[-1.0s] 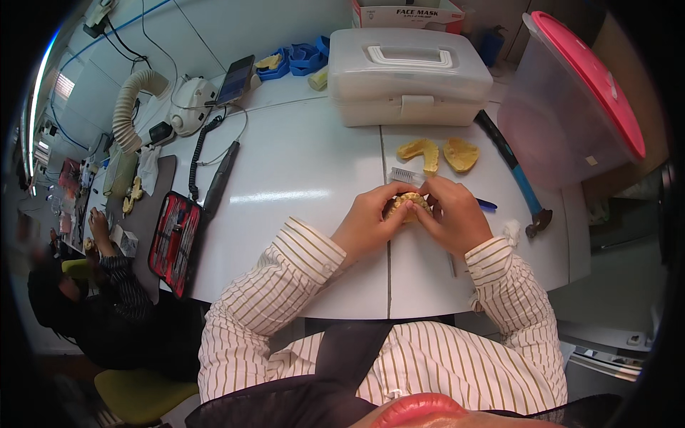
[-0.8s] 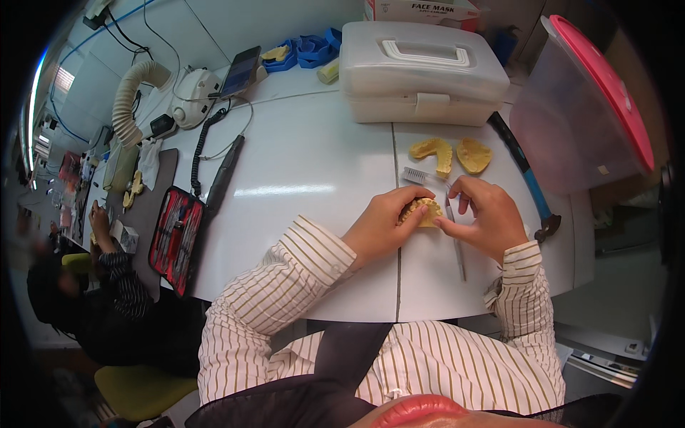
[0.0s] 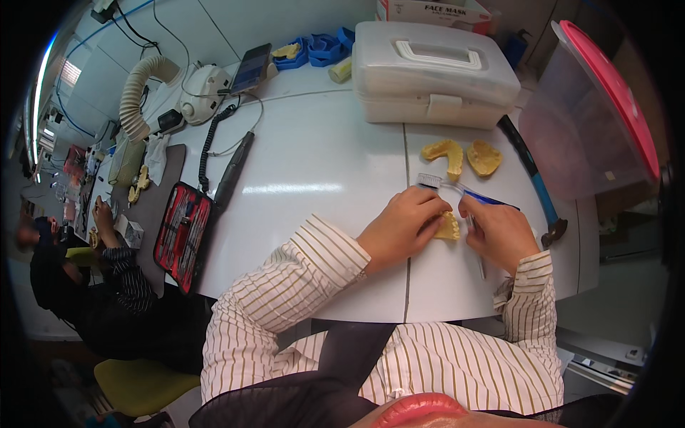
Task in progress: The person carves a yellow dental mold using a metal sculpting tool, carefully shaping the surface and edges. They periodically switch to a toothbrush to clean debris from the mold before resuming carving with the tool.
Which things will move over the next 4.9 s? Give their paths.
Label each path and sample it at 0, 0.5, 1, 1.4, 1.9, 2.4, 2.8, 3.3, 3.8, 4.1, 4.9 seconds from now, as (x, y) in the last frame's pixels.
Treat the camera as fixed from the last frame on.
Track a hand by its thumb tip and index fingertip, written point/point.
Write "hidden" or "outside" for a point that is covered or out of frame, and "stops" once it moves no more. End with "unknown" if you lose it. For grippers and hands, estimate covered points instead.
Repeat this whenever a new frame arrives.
yellow dental mold: (445, 226) (436, 236) (435, 247) (438, 251) (446, 251) stops
metal sculpting knife: (476, 244) (482, 214) (516, 219) (503, 230) (499, 248) (491, 263) stops
left hand: (437, 224)/(445, 213) (427, 263)/(446, 216) (416, 278)/(442, 231) (419, 282)/(444, 233) (431, 285)/(446, 230) (443, 289)/(445, 231) stops
right hand: (474, 232)/(471, 217) (485, 215)/(481, 193) (535, 192)/(498, 197) (483, 232)/(484, 222) (469, 246)/(474, 235) (462, 252)/(469, 245) stops

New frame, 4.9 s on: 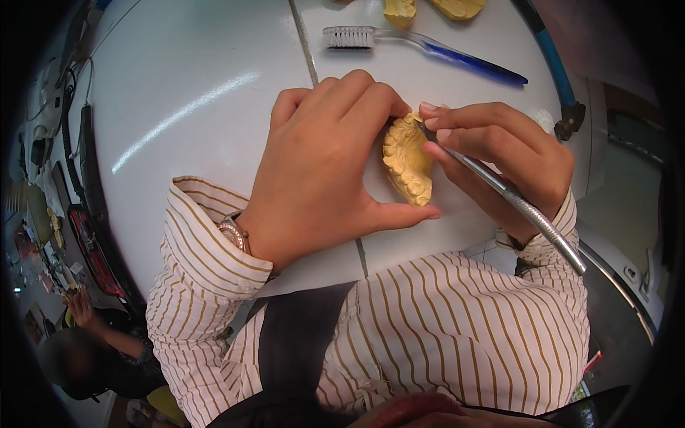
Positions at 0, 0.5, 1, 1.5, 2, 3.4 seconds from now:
metal sculpting knife: (503, 187) (502, 189) (501, 198) (499, 195) (502, 191) (519, 168)
right hand: (439, 149)/(450, 142) (439, 149)/(450, 143) (439, 153)/(446, 141) (435, 156)/(442, 144) (431, 158)/(445, 142) (438, 150)/(462, 129)

